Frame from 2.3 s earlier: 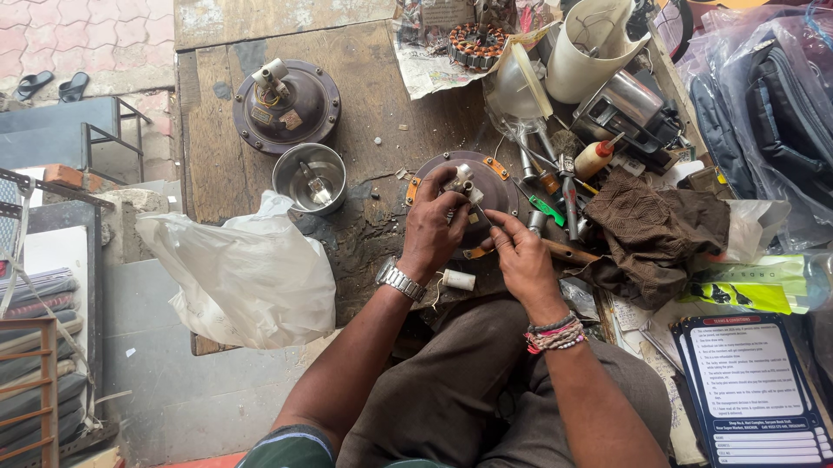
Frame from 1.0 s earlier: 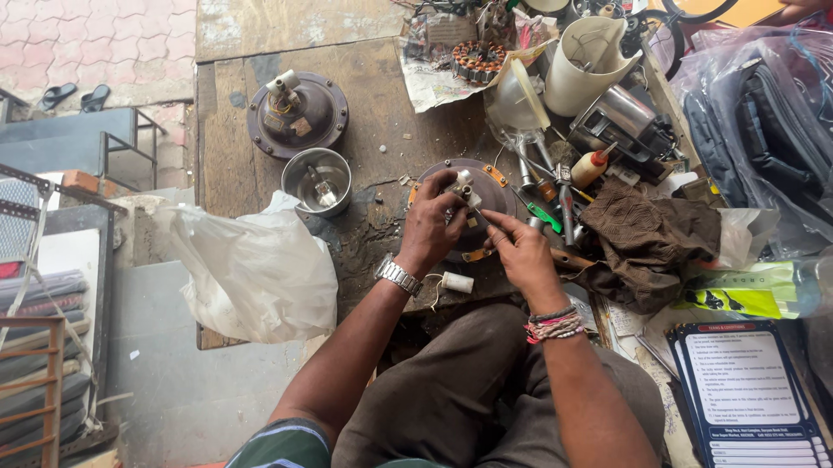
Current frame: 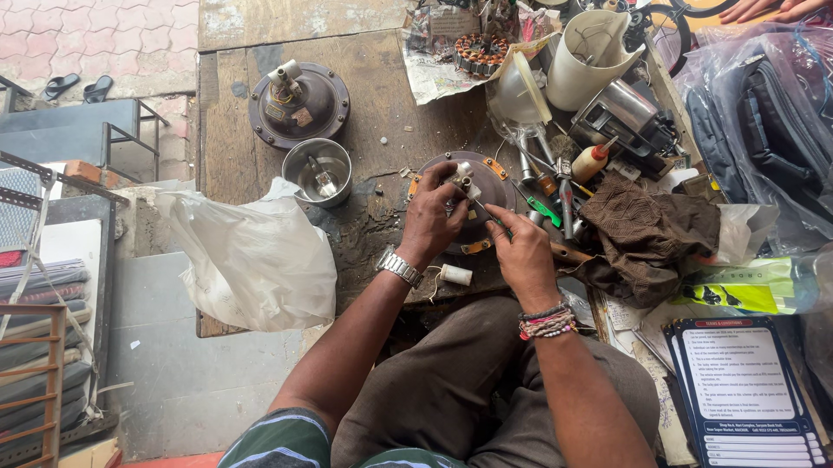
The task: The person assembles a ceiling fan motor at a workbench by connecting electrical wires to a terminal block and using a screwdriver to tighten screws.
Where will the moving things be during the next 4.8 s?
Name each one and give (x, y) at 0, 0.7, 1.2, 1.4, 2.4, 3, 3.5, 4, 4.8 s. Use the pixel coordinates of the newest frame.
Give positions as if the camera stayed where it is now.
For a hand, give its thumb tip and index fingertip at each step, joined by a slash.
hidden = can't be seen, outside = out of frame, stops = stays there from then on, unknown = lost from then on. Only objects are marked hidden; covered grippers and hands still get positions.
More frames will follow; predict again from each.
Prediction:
green-handled screwdriver: (500, 224) (487, 227) (488, 222) (490, 222) (493, 221) (491, 223) (525, 220) (568, 214) (568, 217)
left hand: (467, 204)/(462, 196) (466, 202)/(462, 195) (466, 203)/(462, 196) (467, 203)/(463, 195) (466, 202)/(463, 195) (465, 202)/(462, 195) (464, 207)/(462, 193) (479, 175)/(471, 143) (489, 171)/(449, 181)
right hand: (487, 225)/(488, 207) (476, 229)/(483, 208) (481, 226)/(489, 220) (487, 218)/(483, 217) (487, 221)/(491, 212) (483, 221)/(485, 211) (516, 219)/(516, 212) (561, 211)/(564, 204) (560, 212)/(565, 205)

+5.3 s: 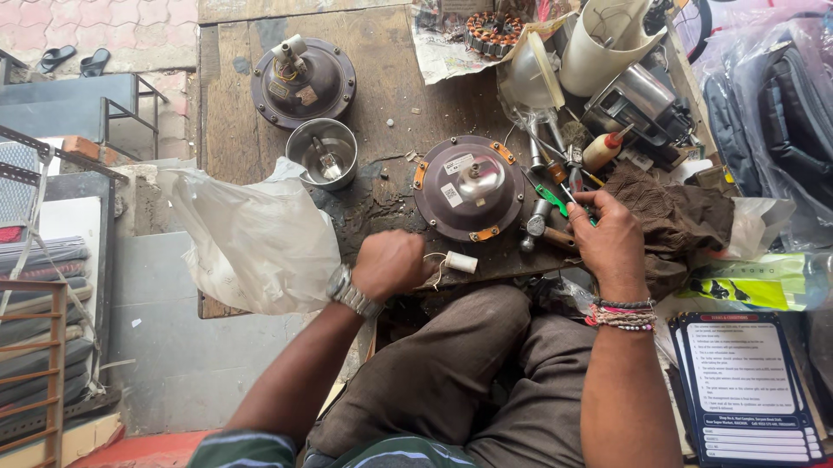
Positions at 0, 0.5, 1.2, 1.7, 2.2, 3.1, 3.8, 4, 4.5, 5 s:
green-handled screwdriver: (579, 208) (618, 207) (589, 203) (571, 222) (560, 222) stops
round brown fan motor with orange tabs: (469, 189) (469, 189) (469, 189) (469, 189) (465, 190) (471, 175) (471, 171) (472, 171) (472, 170) (464, 187)
small oil bottle with red cap: (601, 151) (601, 151) (601, 151) (601, 151) (600, 147) (578, 192) (533, 173) (534, 173) (554, 172) (626, 157)
left hand: (434, 267)/(408, 264) (443, 269)/(415, 264) (450, 269)/(428, 264) (447, 247)/(433, 244) (428, 214)/(421, 213) (442, 189)/(435, 202) (450, 175)/(441, 191) (450, 176)/(442, 191) (449, 177)/(440, 192) (429, 208)/(420, 217)
right hand: (570, 204)/(575, 198) (616, 214)/(620, 208) (589, 192)/(589, 187) (576, 207)/(574, 194) (583, 160)/(618, 155) (564, 205)/(582, 171) (523, 188)/(539, 158) (522, 188)/(538, 159) (544, 188)/(563, 158) (614, 168)/(644, 144)

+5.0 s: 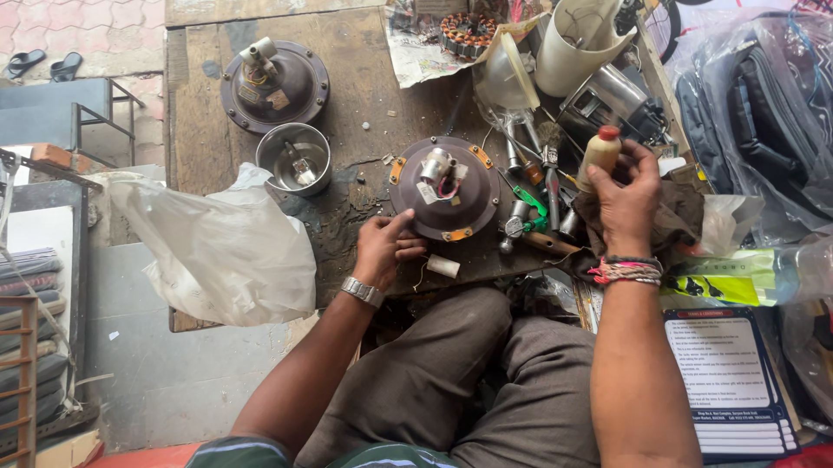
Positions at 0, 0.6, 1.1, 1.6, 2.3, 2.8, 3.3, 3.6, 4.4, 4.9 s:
small oil bottle with red cap: (600, 157) (580, 160) (574, 154) stops
left hand: (409, 211)/(401, 220) (432, 183)/(407, 173) (456, 172)/(460, 170) (450, 149)/(445, 148) (453, 165)/(437, 173) (451, 170)/(438, 176) (464, 165)/(439, 165) (463, 172)/(438, 166) (460, 327)/(434, 322) (437, 305)/(416, 292)
right hand: (590, 168)/(617, 144) (568, 166)/(593, 153) (573, 189)/(604, 161) (569, 190)/(588, 171) (564, 190)/(579, 170) (563, 191)/(575, 170) (561, 190)/(568, 168) (563, 189)/(566, 170) (565, 192)/(575, 174) (566, 193)/(574, 177)

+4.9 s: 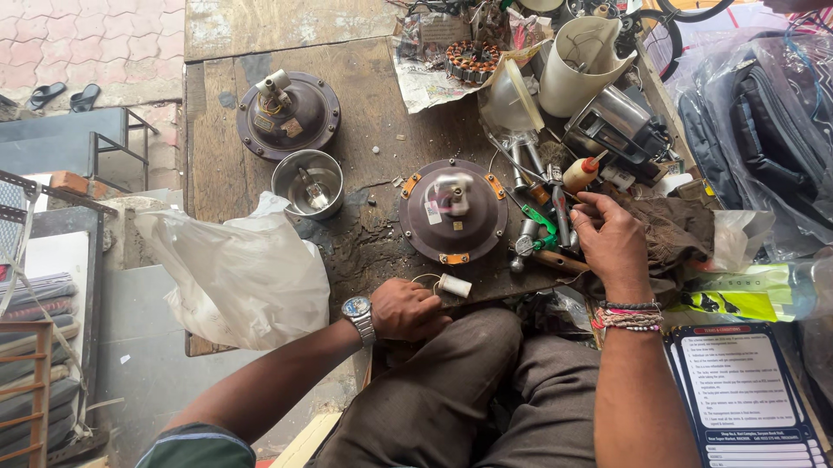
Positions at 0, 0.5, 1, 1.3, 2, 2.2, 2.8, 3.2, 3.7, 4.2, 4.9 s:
green-handled screwdriver: (547, 241) (547, 241) (547, 241) (547, 241) (537, 225) (534, 220) (540, 223) (540, 223) (538, 224) (540, 227) (542, 232)
white cylindrical capacitor with wires: (454, 286) (452, 284) (452, 285) (443, 277) (441, 293) (424, 265) (408, 207) (396, 161) (381, 107) stops
left hand: (447, 323)/(425, 311) (439, 301)/(427, 269) (438, 311)/(451, 280) (428, 297)/(434, 264) (424, 301)/(439, 282) (416, 279)/(412, 263) (387, 85)/(389, 91) (419, 107)/(414, 107) (393, 129)/(393, 129) (413, 130)/(405, 134) (398, 154)/(396, 149)
right hand: (573, 211)/(580, 195) (575, 206)/(582, 191) (590, 163)/(599, 145) (542, 177)/(548, 165) (505, 209)/(507, 194) (514, 214)/(517, 197) (525, 219)/(526, 203) (526, 220)/(528, 204) (524, 223)/(526, 206) (520, 227)/(522, 210) (520, 232)/(524, 213)

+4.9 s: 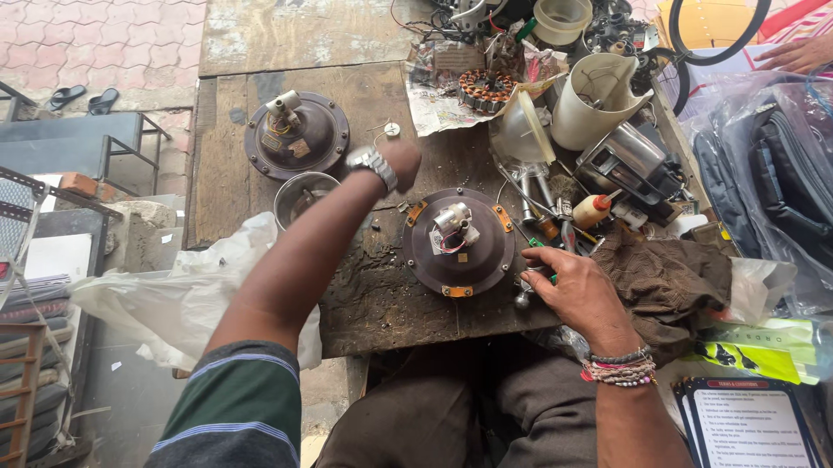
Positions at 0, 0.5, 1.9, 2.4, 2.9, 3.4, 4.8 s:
left hand: (402, 180)/(401, 175) (417, 123)/(417, 125) (384, 237)/(373, 215) (407, 319)/(389, 287) (412, 309)/(395, 277) (412, 312)/(402, 285) (413, 314)/(404, 289)
right hand: (522, 274)/(528, 253) (520, 274)/(525, 253) (515, 287)/(519, 264) (511, 282)/(514, 258) (600, 245)/(604, 233) (627, 244)/(642, 236) (587, 226)/(583, 222)

